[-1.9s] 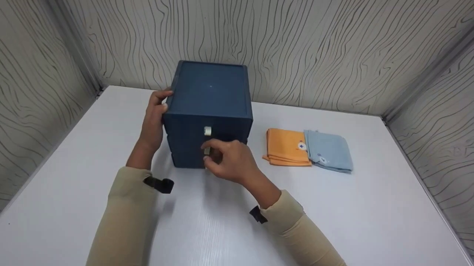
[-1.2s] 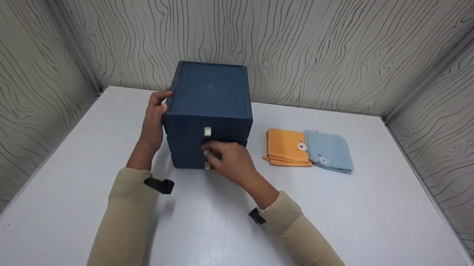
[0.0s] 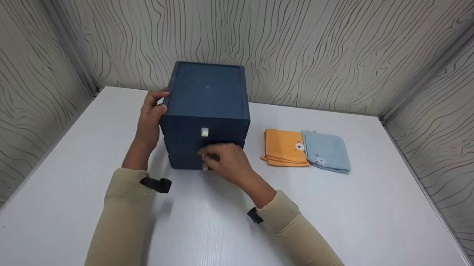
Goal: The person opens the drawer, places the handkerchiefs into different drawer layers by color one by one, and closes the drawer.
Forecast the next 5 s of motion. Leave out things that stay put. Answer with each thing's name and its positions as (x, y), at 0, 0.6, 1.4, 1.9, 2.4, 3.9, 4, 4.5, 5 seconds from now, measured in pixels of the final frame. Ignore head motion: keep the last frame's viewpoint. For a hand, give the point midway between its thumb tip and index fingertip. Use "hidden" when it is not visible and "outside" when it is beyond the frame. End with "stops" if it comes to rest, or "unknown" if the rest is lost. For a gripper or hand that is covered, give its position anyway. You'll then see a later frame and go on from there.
dark blue plastic drawer: (199, 149) (198, 149) (202, 149) (203, 151) (203, 153) (201, 159) (201, 160) (201, 162) (200, 164)
right hand: (207, 163) (206, 163) (206, 167) (205, 173) (205, 178) (203, 193) (203, 194) (203, 199) (202, 203)

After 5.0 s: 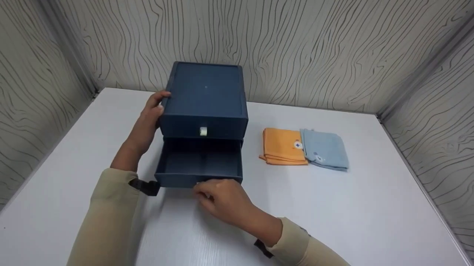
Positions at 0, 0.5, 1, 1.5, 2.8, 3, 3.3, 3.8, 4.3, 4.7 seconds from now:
right hand: (202, 201) (202, 206) (203, 214) (202, 219) (242, 191) (254, 176) (260, 163) (267, 158) (268, 162) (270, 163)

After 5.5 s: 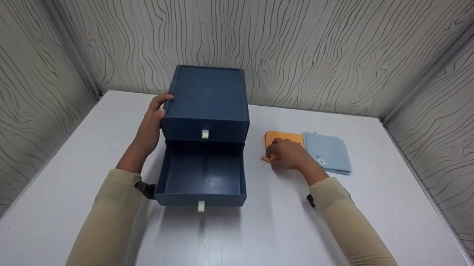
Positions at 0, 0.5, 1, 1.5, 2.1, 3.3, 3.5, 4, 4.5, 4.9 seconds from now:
folded orange handkerchief: (284, 149) (285, 148) (284, 147) (284, 146) (284, 145) (284, 144) (285, 144) (288, 140) (279, 138) (276, 135)
right hand: (272, 165) (274, 165) (276, 163) (279, 164) (280, 161) (284, 159) (288, 155) (297, 146) (293, 143) (292, 141)

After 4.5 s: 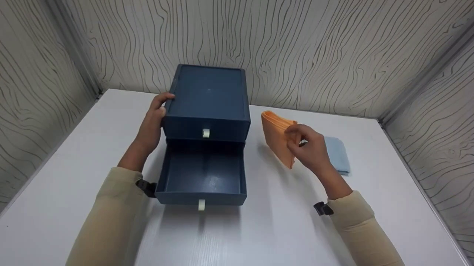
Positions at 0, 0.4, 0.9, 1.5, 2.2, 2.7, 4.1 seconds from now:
folded orange handkerchief: (280, 138) (276, 135) (275, 136) (278, 136) (270, 135) (242, 146) (217, 157)
right hand: (293, 143) (292, 141) (293, 140) (299, 144) (297, 145) (267, 153) (232, 156)

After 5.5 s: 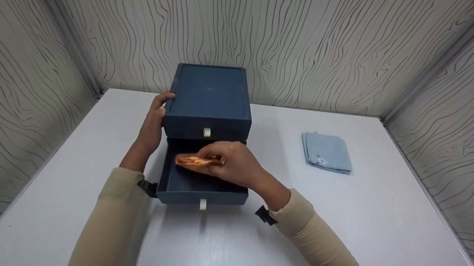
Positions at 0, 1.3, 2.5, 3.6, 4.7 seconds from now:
folded orange handkerchief: (203, 163) (205, 162) (208, 157) (210, 159) (214, 156)
right hand: (209, 168) (207, 181) (211, 174) (203, 176) (203, 215)

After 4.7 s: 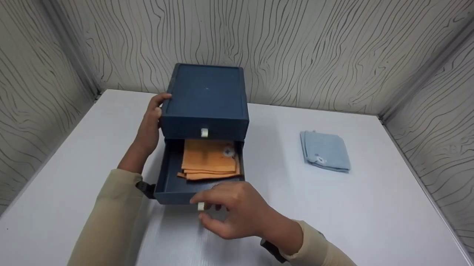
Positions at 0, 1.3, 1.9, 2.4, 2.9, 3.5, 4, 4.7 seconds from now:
dark blue plastic drawer: (201, 173) (201, 173) (201, 172) (201, 171) (201, 169) (202, 166) (202, 163) (203, 160)
right hand: (201, 215) (202, 222) (206, 219) (204, 216) (204, 212) (207, 205) (208, 201) (209, 191)

